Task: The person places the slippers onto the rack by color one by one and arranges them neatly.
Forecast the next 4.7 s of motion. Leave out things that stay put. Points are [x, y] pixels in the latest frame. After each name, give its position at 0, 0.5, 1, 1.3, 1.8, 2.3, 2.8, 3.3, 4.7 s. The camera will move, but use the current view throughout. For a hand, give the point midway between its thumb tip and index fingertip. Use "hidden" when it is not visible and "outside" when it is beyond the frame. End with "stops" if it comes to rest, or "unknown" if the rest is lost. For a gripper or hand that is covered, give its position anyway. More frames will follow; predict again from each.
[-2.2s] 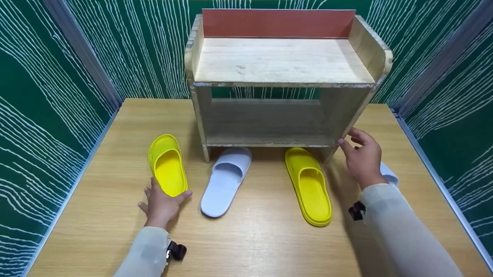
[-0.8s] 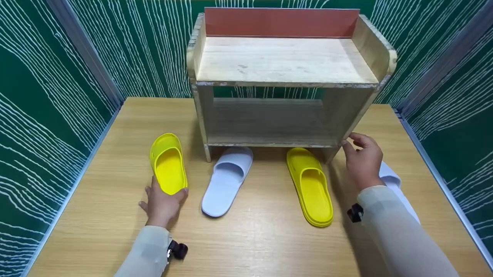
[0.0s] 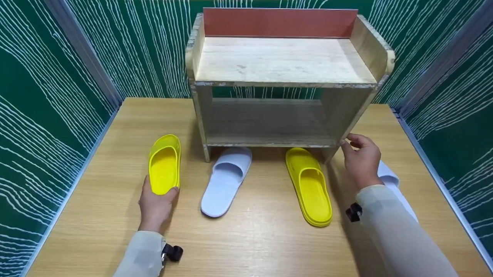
yellow slipper: [165, 165] [164, 165] [163, 164] [159, 161] [150, 151] [140, 143] [135, 138] [130, 128] [141, 88]
left hand: [176, 178] [170, 177] [166, 176] [163, 173] [152, 165] [141, 158] [133, 153] [125, 146] [131, 111]

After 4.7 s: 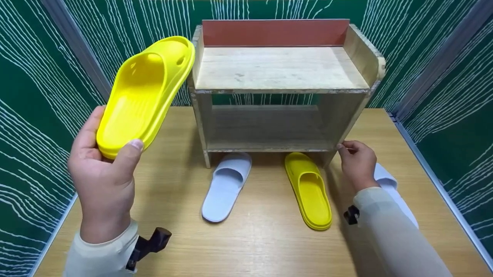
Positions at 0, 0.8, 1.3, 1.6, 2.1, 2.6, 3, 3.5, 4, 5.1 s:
yellow slipper: [144, 97] [190, 88] [212, 82] [218, 81] [220, 79] [221, 77] [220, 75] [220, 73] stops
left hand: [134, 119] [181, 106] [206, 97] [214, 95] [218, 92] [223, 88] [222, 86] [224, 83] stops

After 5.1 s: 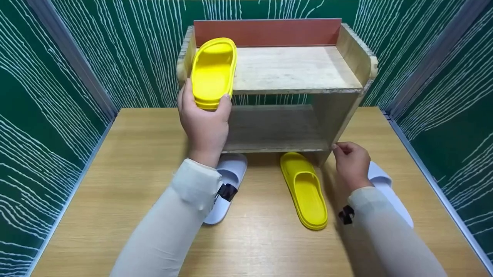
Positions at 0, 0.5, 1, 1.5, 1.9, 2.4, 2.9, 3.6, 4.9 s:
left hand: [220, 84] [216, 87] [215, 103] [240, 135] [264, 154] [285, 172] [302, 183] [316, 192] [324, 201]

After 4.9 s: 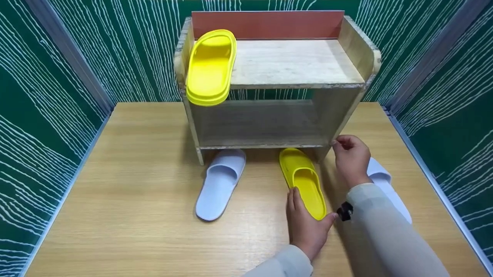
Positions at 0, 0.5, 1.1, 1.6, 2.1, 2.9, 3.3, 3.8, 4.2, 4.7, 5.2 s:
left hand: [324, 197] [322, 198] [321, 199] [323, 200] [322, 200] [319, 196] [313, 191] [308, 191] [306, 193] [308, 196] [309, 198]

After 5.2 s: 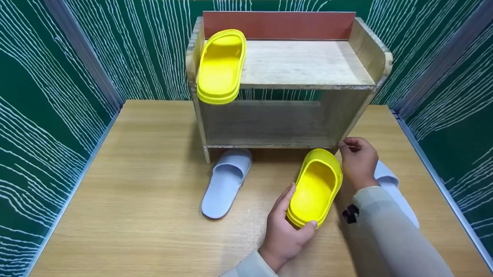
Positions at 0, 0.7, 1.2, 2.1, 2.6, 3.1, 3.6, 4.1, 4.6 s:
yellow slipper: [315, 189] [311, 174] [304, 150] [297, 117] [285, 97] [278, 84] [275, 79] [272, 73] [272, 70]
left hand: [315, 199] [307, 189] [298, 171] [288, 140] [284, 116] [283, 99] [283, 90] [282, 84] [282, 81]

